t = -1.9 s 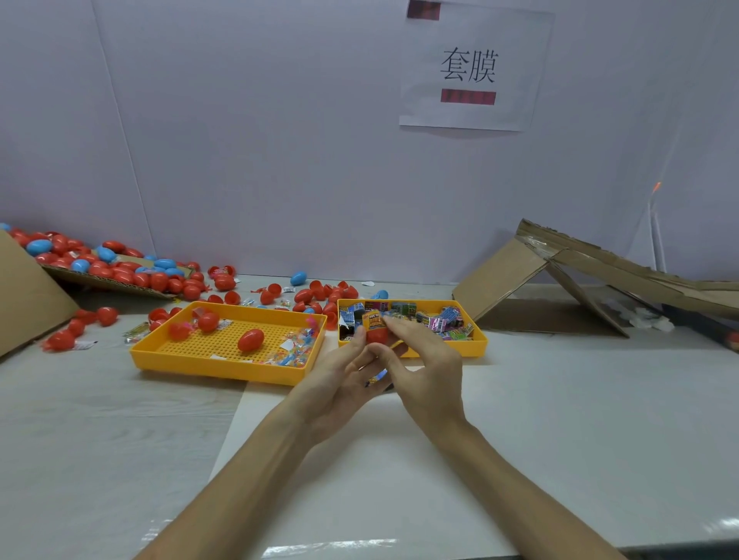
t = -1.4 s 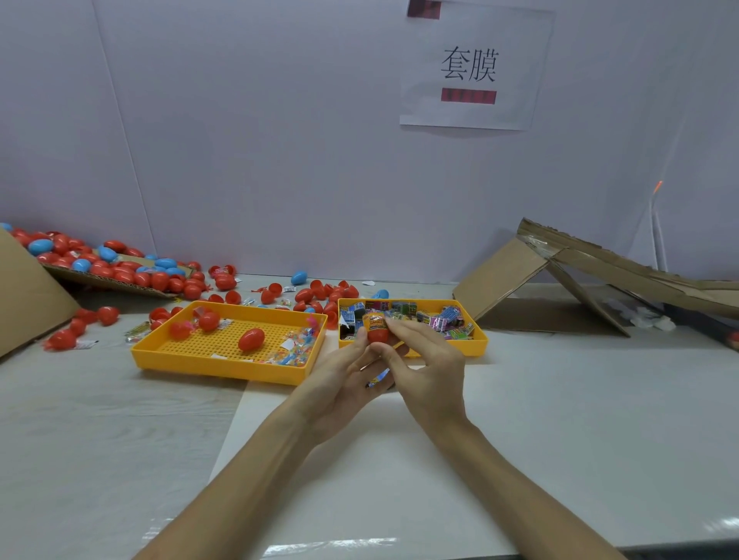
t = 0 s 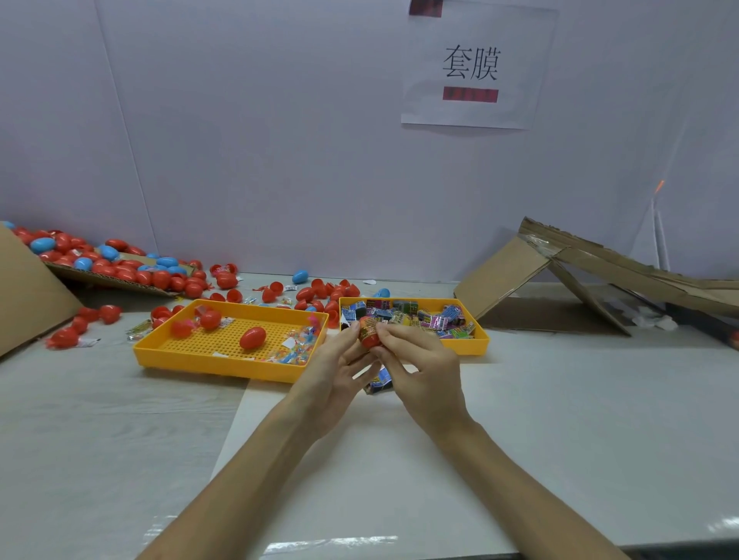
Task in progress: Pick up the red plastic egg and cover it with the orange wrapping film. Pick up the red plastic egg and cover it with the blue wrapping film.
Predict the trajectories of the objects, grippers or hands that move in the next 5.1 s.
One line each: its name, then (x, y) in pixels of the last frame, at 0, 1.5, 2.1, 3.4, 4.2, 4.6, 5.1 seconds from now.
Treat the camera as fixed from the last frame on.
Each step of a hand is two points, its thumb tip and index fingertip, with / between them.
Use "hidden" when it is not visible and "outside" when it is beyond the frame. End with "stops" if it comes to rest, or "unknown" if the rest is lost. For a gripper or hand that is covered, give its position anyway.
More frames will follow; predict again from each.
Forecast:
red plastic egg: (368, 335) (379, 330) (549, 221) hidden hidden hidden hidden
orange wrapping film: (367, 330) (377, 329) (553, 218) hidden hidden hidden hidden
blue wrapping film: (382, 378) (382, 378) (390, 381) (390, 377) (391, 356) (388, 354) (391, 349)
left hand: (364, 323)/(382, 324) (373, 325)/(370, 337) (383, 384)/(398, 364) (383, 386)/(381, 362) (382, 360)/(388, 355) (385, 364)/(386, 364) (387, 351)/(389, 358)
right hand: (381, 345)/(381, 322) (385, 336)/(385, 322) (541, 221)/(525, 230) (394, 372)/(394, 357) (393, 341)/(393, 328) (391, 329)/(396, 327) (387, 342)/(392, 344)

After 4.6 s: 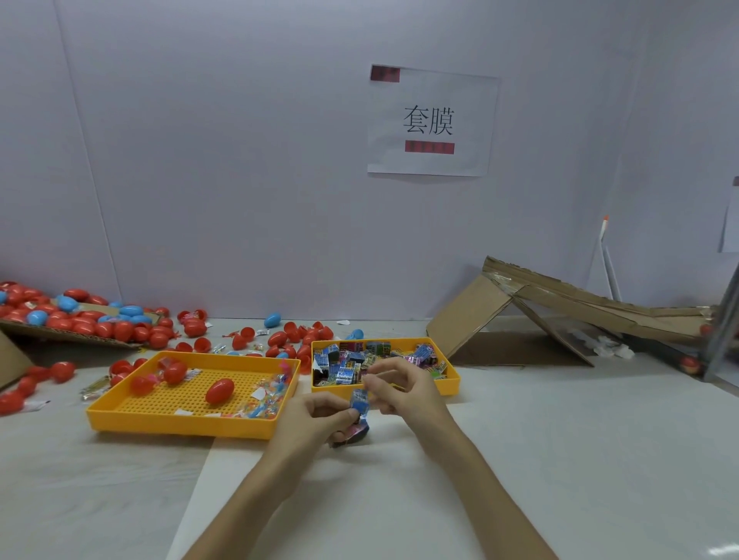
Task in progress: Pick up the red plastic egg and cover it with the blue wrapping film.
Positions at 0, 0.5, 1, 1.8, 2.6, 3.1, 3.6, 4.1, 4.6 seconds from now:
red plastic egg: (219, 391) (219, 391) (219, 391) (219, 391) (256, 375) (280, 365) (328, 384) (334, 399) (335, 390)
left hand: (357, 413)/(358, 412) (358, 399)/(360, 406) (345, 398)/(342, 412) (344, 411)/(343, 419) (256, 385)/(250, 354) (296, 364)/(289, 352) (338, 388)/(337, 369) (344, 395)/(340, 382) (332, 383)/(334, 377)
right hand: (362, 376)/(366, 373) (357, 390)/(363, 391) (350, 405)/(360, 406) (347, 408)/(350, 399) (371, 386)/(361, 369) (370, 380)/(361, 374) (375, 387)/(365, 362) (368, 392)/(359, 368) (368, 388)/(362, 365)

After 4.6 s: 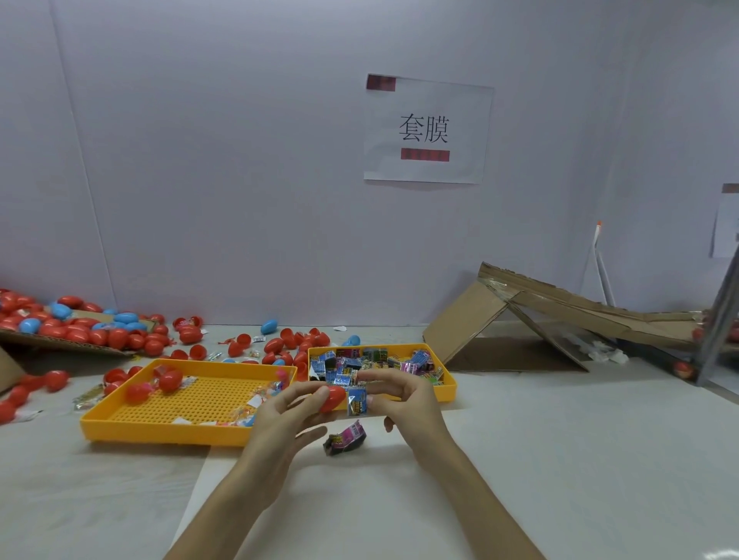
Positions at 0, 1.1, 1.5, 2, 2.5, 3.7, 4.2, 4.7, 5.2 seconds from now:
left hand: (329, 391)/(331, 384) (328, 389)/(332, 392) (332, 391)/(332, 395) (337, 394)/(336, 399) (335, 394)/(332, 392) (341, 401)/(337, 386) (337, 398)/(339, 383) (339, 399)/(337, 382) (330, 392)/(330, 378)
right hand: (365, 396)/(358, 372) (360, 395)/(352, 377) (371, 401)/(350, 380) (367, 404)/(351, 385) (349, 401)/(347, 388) (344, 397)/(342, 384) (350, 394)/(348, 389) (349, 398)/(345, 393) (356, 392)/(352, 388)

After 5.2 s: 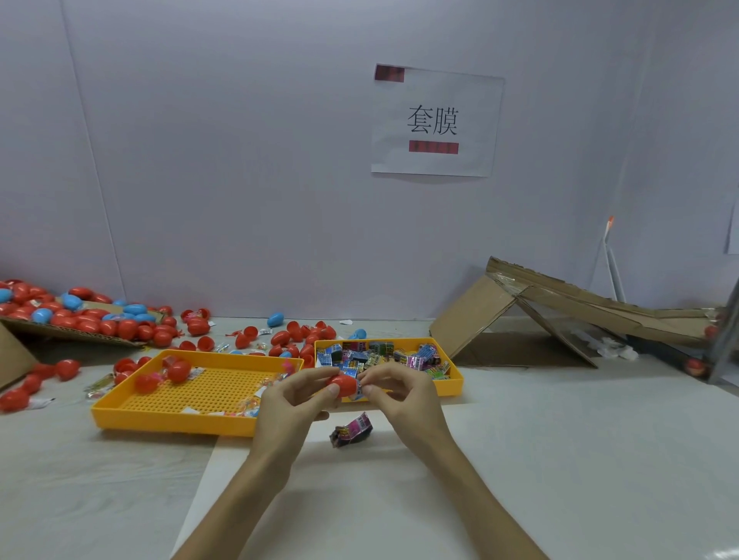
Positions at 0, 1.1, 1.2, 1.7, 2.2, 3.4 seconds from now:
red plastic egg: (343, 386) (346, 398) (340, 391) (341, 384) (340, 382) (389, 339)
blue wrapping film: (358, 389) (351, 386) (346, 380) (339, 369) (339, 368) (388, 333)
left hand: (337, 384)/(337, 370) (345, 388)/(347, 379) (336, 383)/(337, 375) (334, 382)/(344, 376) (331, 377)/(339, 371) (331, 370)/(336, 369)
right hand: (362, 385)/(358, 381) (354, 378)/(369, 378) (341, 387)/(358, 372) (342, 395)/(347, 376) (341, 394)/(352, 363) (387, 346)/(396, 327)

